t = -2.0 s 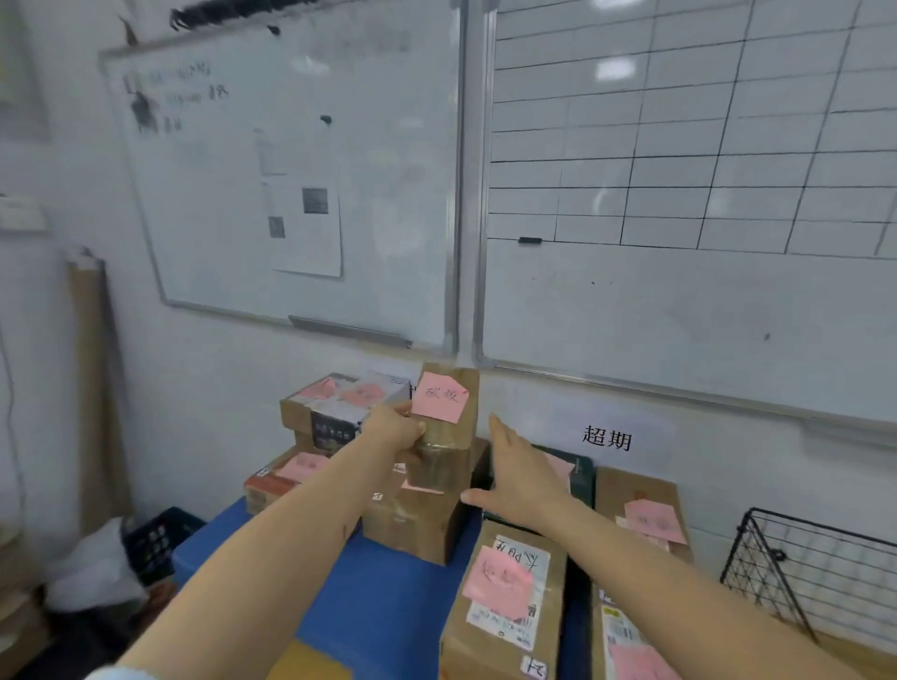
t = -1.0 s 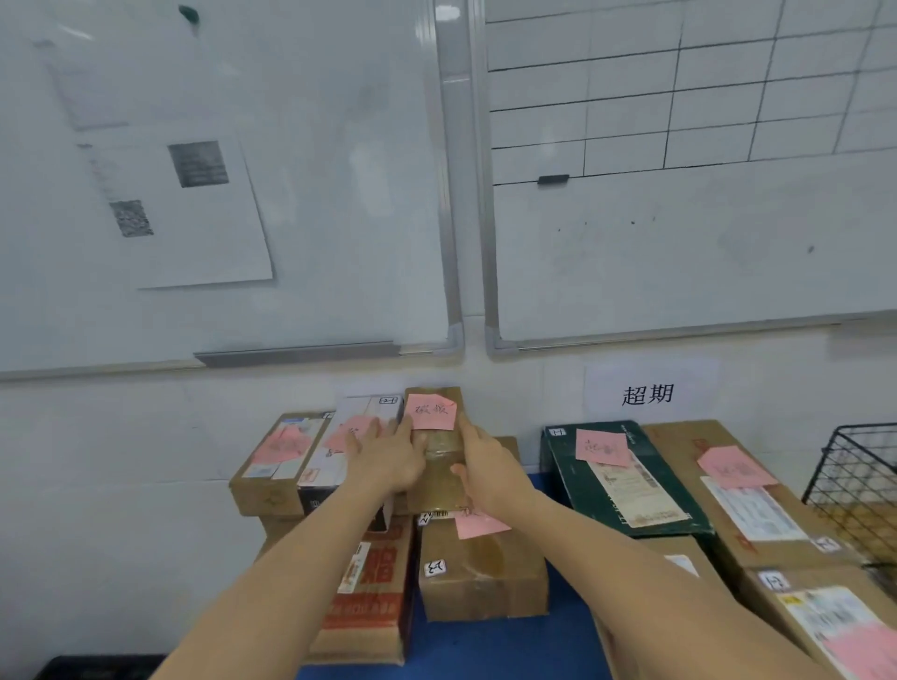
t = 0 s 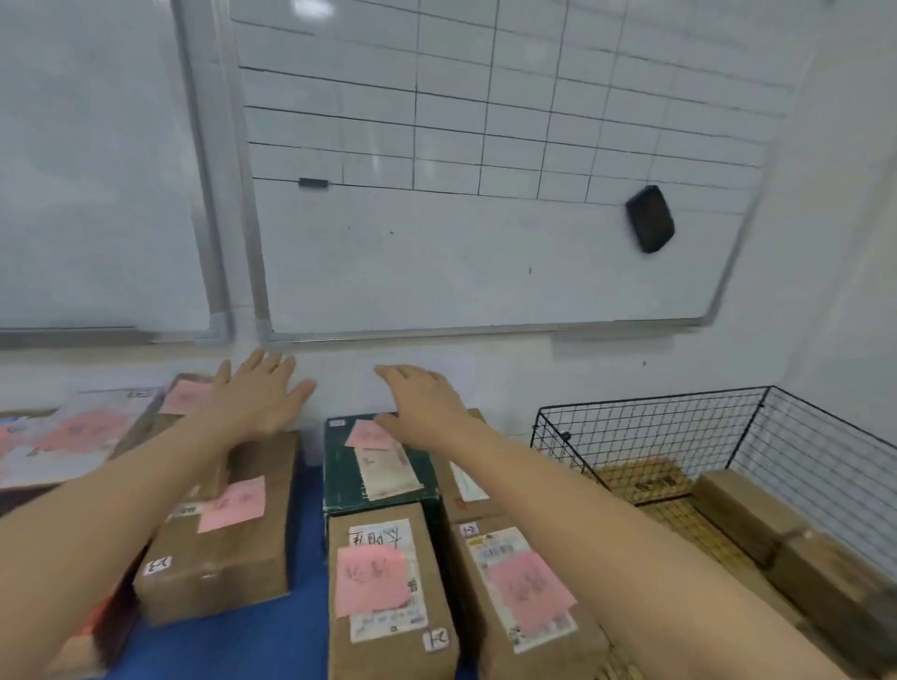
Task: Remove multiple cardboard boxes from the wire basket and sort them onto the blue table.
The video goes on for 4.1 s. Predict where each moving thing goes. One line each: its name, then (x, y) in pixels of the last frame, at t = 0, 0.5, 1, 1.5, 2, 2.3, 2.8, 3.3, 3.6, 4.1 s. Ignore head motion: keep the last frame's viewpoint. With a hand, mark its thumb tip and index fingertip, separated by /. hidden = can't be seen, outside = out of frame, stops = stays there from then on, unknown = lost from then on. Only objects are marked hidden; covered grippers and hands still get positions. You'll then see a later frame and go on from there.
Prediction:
cardboard box with blue note: (747, 513) (747, 513) (747, 513) (747, 513) (749, 514) (739, 513) (708, 529) (692, 527) (704, 515) (760, 458)
left hand: (309, 377)/(290, 351) (646, 374)/(608, 349) (726, 392)/(691, 368) (738, 436)/(710, 401) (759, 498)/(718, 468) (761, 513)/(711, 484) (739, 512)/(675, 479) (718, 498)/(668, 490) (718, 486)/(678, 477) (773, 446)/(727, 425)
right hand: (378, 410)/(377, 359) (735, 430)/(722, 383) (796, 454)/(790, 420) (741, 468)/(726, 448) (746, 500)/(732, 465) (743, 485)/(731, 465) (742, 511)/(726, 507) (745, 519)/(710, 491) (760, 505)/(726, 477) (791, 484)/(766, 422)

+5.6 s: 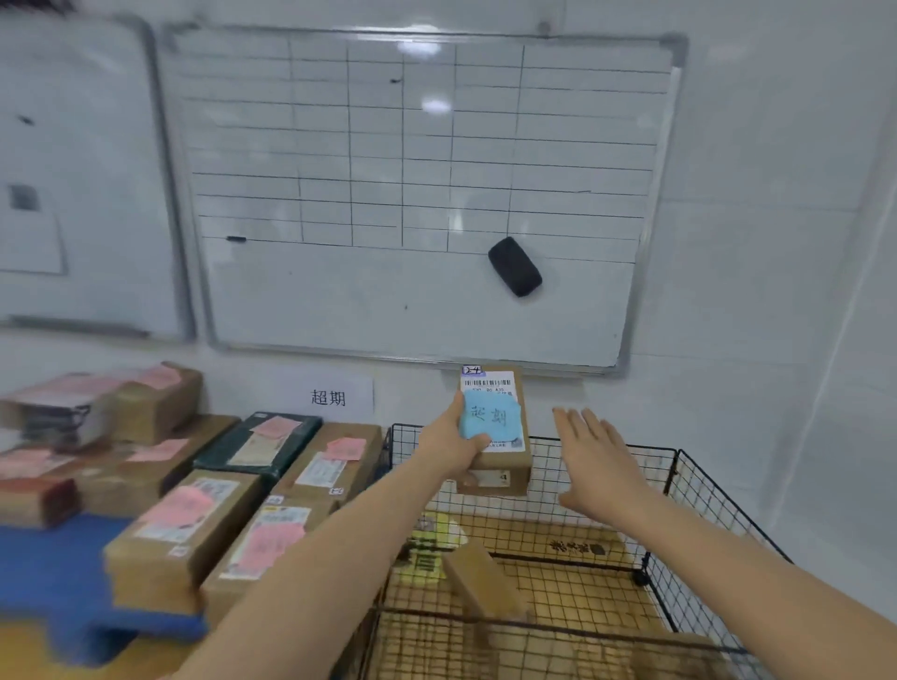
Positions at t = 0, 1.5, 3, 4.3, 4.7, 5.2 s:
cardboard box with blue note: (492, 429) (262, 414) stops
small square cardboard box with pink note: (536, 679) (536, 679) (536, 679) (536, 679) (540, 663) (580, 521)
left hand: (486, 440)/(456, 386) (216, 407)/(222, 386) (344, 399)/(349, 373) (519, 621)/(500, 623) (531, 593)/(514, 629) (554, 476)/(543, 489)
right hand: (559, 484)/(555, 395) (221, 433)/(245, 374) (349, 410)/(374, 375) (539, 647)/(549, 621) (525, 635)/(537, 615) (569, 489)/(590, 491)

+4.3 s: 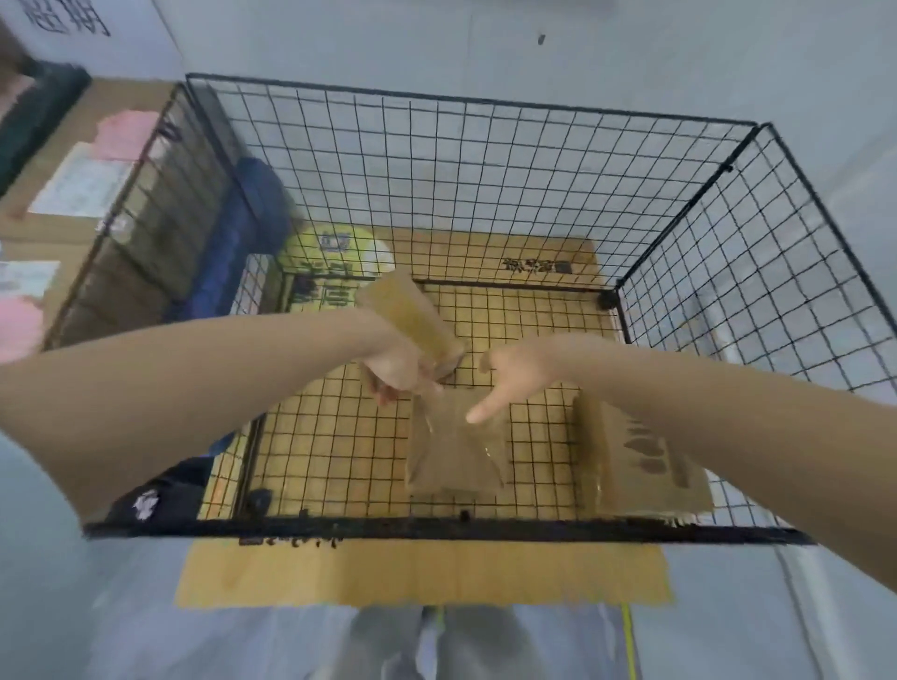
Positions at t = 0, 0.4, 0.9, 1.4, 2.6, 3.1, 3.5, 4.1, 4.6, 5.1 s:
small square cardboard box with pink note: (457, 442) (466, 427) (547, 276) (588, 129) (601, 41) (591, 70) (584, 75) (594, 50) (593, 49) outside
left hand: (443, 388)/(423, 378) (464, 349)/(441, 381) (518, 188)/(495, 213) (570, 58)/(515, 59) (568, 48)/outside outside (604, 29)/outside (590, 36)/outside (605, 2)/outside outside
right hand: (464, 421)/(486, 372) (448, 405)/(473, 363) (542, 215)/(581, 212) (584, 163)/(645, 77) (603, 78)/outside (600, 106)/outside (602, 151)/outside (567, 146)/outside (626, 129)/outside (374, 63)/outside

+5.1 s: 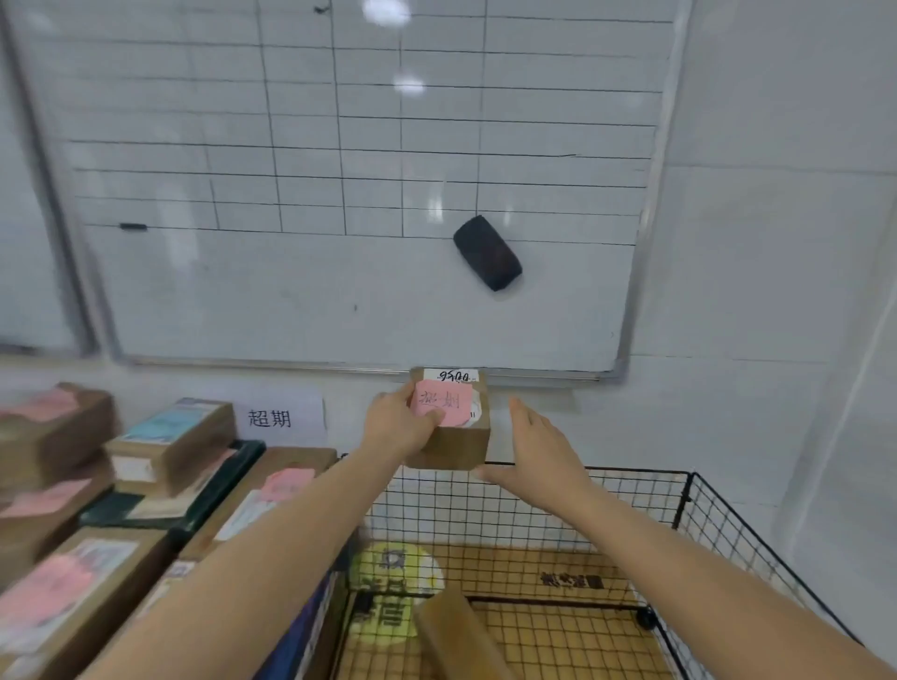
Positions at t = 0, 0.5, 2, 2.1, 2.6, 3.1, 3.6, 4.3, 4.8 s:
small square cardboard box with pink note: (450, 418) (291, 417) (265, 451) (255, 439) stops
cardboard box with printed bottles and pink note: hidden hidden hidden hidden outside outside outside (592, 562) (582, 497)
left hand: (439, 408)/(416, 378) (235, 409)/(230, 378) (278, 403)/(263, 365) (308, 411)/(296, 367) (536, 547)/(523, 493) outside/(643, 664) outside (570, 516)/(550, 533) (539, 488)/(528, 478)
right hand: (465, 466)/(510, 387) (241, 456)/(281, 382) (287, 418)/(321, 378) (321, 420)/(355, 381) (549, 541)/(572, 485) outside outside (576, 579)/(614, 531) (575, 503)/(606, 469)

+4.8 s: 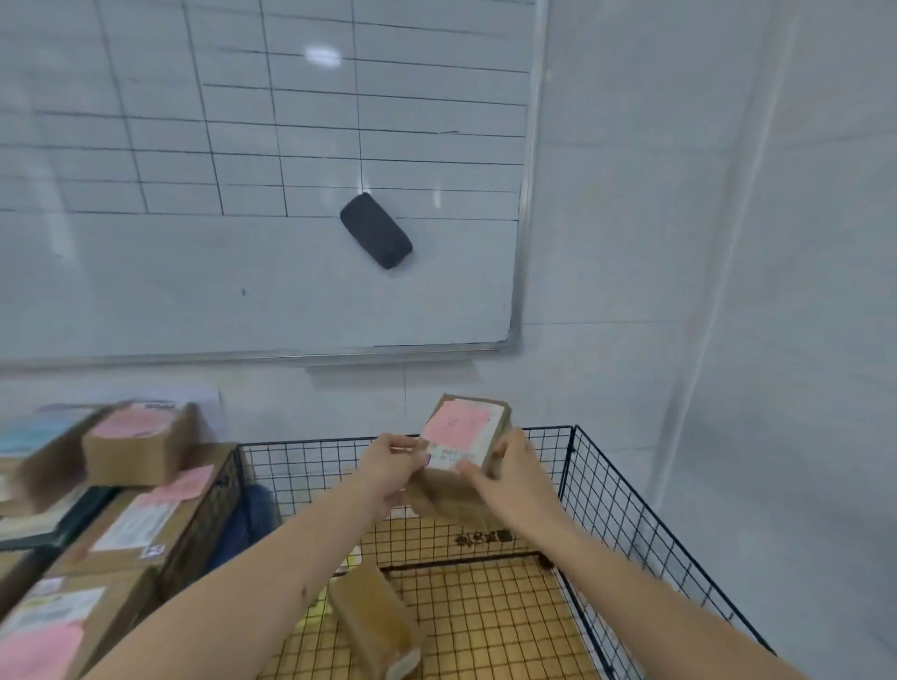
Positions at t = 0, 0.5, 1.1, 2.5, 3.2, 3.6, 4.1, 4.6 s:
cardboard box with printed bottles and pink note: (460, 456) (444, 471) (448, 442) (450, 410) (441, 410) (441, 407) (421, 413) (273, 405)
left hand: (428, 454)/(419, 446) (393, 456)/(408, 436) (428, 468)/(400, 399) (447, 421)/(424, 380) (444, 406)/(415, 381) (444, 411)/(416, 381) (420, 419)/(380, 384) (235, 417)/(204, 387)
right hand: (458, 463)/(489, 429) (466, 445)/(487, 409) (471, 446)/(504, 407) (451, 438)/(464, 416) (485, 457)/(500, 391) (489, 460)/(503, 394) (458, 459)/(478, 388) (347, 460)/(364, 388)

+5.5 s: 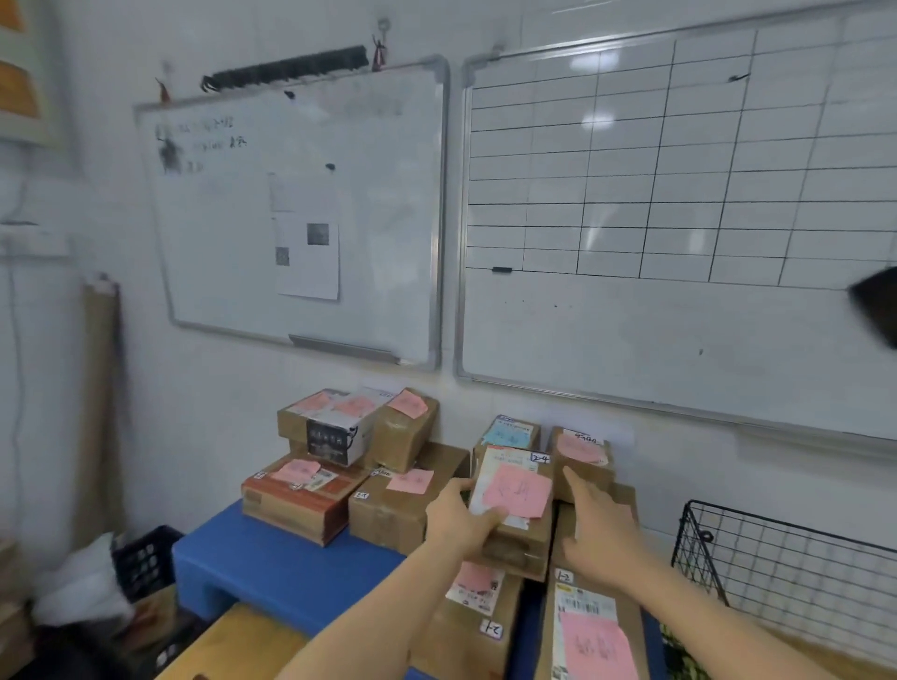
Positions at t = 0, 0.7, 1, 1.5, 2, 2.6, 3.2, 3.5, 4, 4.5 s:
cardboard box with printed bottles and pink note: (512, 508) (493, 507) (487, 508) (473, 501) stops
left hand: (504, 506)/(472, 480) (478, 497)/(458, 475) (477, 477)/(463, 447) (653, 482)/(626, 426) (880, 620)/(833, 561) outside outside (848, 679)/(794, 662) outside outside
right hand: (560, 533)/(559, 468) (497, 537)/(508, 501) (510, 511)/(518, 468) (680, 539)/(680, 479) outside outside outside outside outside outside

